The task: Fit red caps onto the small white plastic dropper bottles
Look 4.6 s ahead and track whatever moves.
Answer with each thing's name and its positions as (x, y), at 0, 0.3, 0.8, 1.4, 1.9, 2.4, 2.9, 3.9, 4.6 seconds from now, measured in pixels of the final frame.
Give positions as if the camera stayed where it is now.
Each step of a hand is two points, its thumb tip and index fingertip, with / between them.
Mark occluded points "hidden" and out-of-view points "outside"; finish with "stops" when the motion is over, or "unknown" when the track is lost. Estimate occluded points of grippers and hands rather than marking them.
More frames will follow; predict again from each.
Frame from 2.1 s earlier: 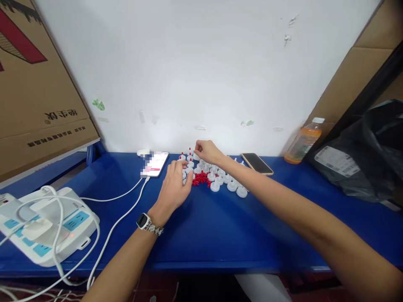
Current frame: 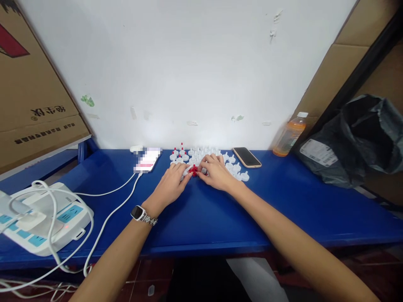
white plastic dropper top: (187, 171) (190, 172) (193, 172) (189, 170) (186, 145) (186, 150) hidden hidden hidden
white plastic dropper top: hidden hidden hidden hidden hidden hidden (181, 169) (189, 170) (193, 170)
left hand: (192, 174)/(192, 169) (195, 175)/(196, 169) (199, 176)/(198, 170) (196, 173)/(197, 163) (185, 168)/(183, 161) (187, 168)/(186, 164) (187, 167)/(185, 163) (192, 174)/(193, 167) (196, 175)/(198, 164)
right hand: (198, 172)/(200, 173) (194, 164)/(197, 166) (196, 163)/(201, 167) (191, 165)/(199, 168) (188, 141)/(187, 142) (186, 146)/(187, 145) (195, 146)/(195, 147) (200, 175)/(201, 174) (197, 162)/(198, 165)

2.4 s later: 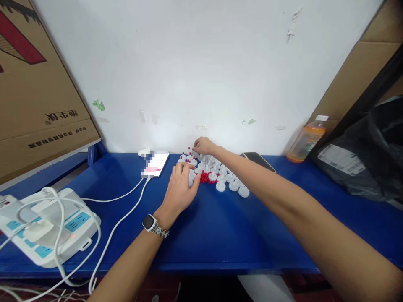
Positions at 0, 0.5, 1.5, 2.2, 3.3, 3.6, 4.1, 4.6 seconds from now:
white plastic dropper top: hidden (192, 175) (200, 176) (205, 177) (197, 153) (198, 157) hidden hidden
small red cap: hidden hidden (210, 177) (210, 172) (201, 153) (199, 150) hidden hidden
left hand: (199, 175)/(197, 170) (198, 174)/(197, 169) (204, 181)/(204, 173) (209, 183)/(211, 170) (197, 176)/(195, 167) (198, 176)/(196, 169) (199, 176)/(198, 169) (204, 182)/(203, 174)
right hand: (195, 150)/(196, 149) (205, 150)/(204, 151) (212, 182)/(212, 180) (211, 169)/(211, 171) (201, 149)/(199, 150) (199, 153)/(199, 153) (208, 153)/(207, 154) (210, 181)/(212, 181)

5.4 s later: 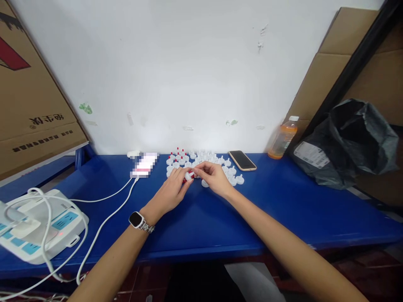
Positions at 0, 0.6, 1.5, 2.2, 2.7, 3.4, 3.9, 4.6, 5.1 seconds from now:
white plastic dropper top: (189, 176) (192, 163) (189, 156) hidden hidden hidden hidden hidden hidden
white plastic dropper top: hidden hidden hidden (181, 172) (181, 175) (187, 177) (186, 172) (185, 153) (189, 150)
left hand: (192, 181)/(194, 171) (190, 174)/(186, 157) (181, 173)/(180, 169) (186, 173)/(185, 172) (185, 177)/(185, 175) (192, 180)/(192, 176) (192, 177)/(186, 157) (184, 175)/(183, 168) (183, 174)/(183, 169)
right hand: (194, 170)/(194, 171) (194, 156)/(198, 157) (184, 156)/(186, 155) (192, 168)/(191, 172) (192, 174)/(193, 176) (188, 170)/(194, 172) (190, 164)/(196, 166) (188, 151)/(185, 150) (189, 145)/(189, 145)

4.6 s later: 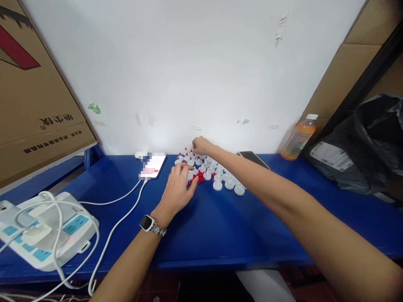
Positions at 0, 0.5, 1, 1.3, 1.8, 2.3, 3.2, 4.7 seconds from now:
white plastic dropper top: hidden hidden (187, 175) (194, 176) (192, 176) (197, 177) (202, 176) (207, 152)
small red cap: hidden hidden hidden hidden (200, 178) (208, 168) (207, 170) hidden
left hand: (196, 178)/(195, 170) (195, 177)/(194, 171) (194, 175)/(193, 165) (198, 180)/(198, 173) (196, 179)/(196, 173) (201, 181)/(201, 173) (205, 181)/(206, 176) (196, 157)/(196, 156)
right hand: (197, 152)/(194, 151) (198, 145)/(198, 146) (199, 147)/(200, 148) (202, 169)/(200, 173) (201, 180)/(202, 180) (210, 167)/(209, 167) (208, 169)/(211, 170) (208, 144)/(207, 144)

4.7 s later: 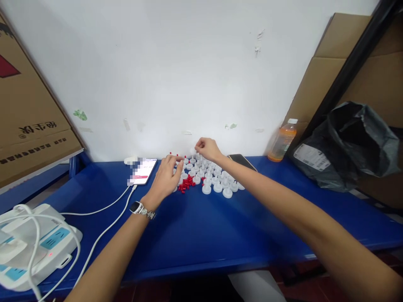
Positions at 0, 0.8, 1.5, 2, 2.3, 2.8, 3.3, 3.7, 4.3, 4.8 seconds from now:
white plastic dropper top: hidden (176, 174) (180, 174) (183, 176) (183, 176) (189, 177) (191, 178) (191, 180) (190, 180) (195, 156)
left hand: (183, 162)/(185, 161) (183, 171)/(184, 171) (183, 176)/(183, 169) (187, 178)/(187, 171) (188, 179)/(187, 172) (193, 181)/(192, 176) (195, 183)/(195, 179) (197, 184)/(192, 183) (184, 170)/(192, 180) (177, 165)/(177, 168)
right hand: (198, 148)/(196, 148) (195, 157)/(194, 158) (195, 183)/(195, 181) (197, 175)/(196, 176) (198, 187)/(200, 184) (197, 168)/(196, 168) (191, 173)/(200, 175) (189, 176)/(199, 176) (188, 170)/(199, 174) (197, 154)/(200, 156)

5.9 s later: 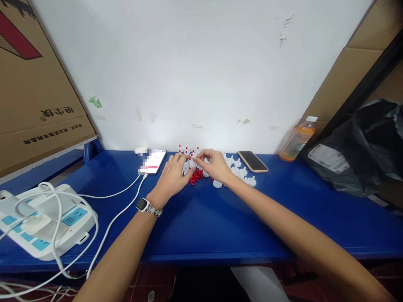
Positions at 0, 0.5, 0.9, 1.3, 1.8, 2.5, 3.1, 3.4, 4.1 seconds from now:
white plastic dropper top: (186, 167) (189, 168) (192, 168) (199, 168) (203, 169) (192, 159) (193, 155) (191, 158) (194, 162)
small red cap: hidden (201, 175) (205, 166) (207, 162) (206, 163) hidden hidden hidden hidden
left hand: (194, 168)/(192, 160) (194, 170)/(192, 166) (197, 172)/(195, 165) (204, 172)/(202, 166) (206, 173)/(205, 166) (186, 162)/(188, 162) (186, 163)/(186, 166) (186, 163)/(185, 165) (187, 167)/(185, 168)
right hand: (194, 158)/(196, 162) (202, 176)/(204, 175) (206, 166)/(206, 167) (207, 159)/(209, 165) (207, 161)/(212, 165) (196, 157)/(197, 158) (196, 152)/(195, 153) (195, 157)/(192, 159) (193, 159)/(192, 159)

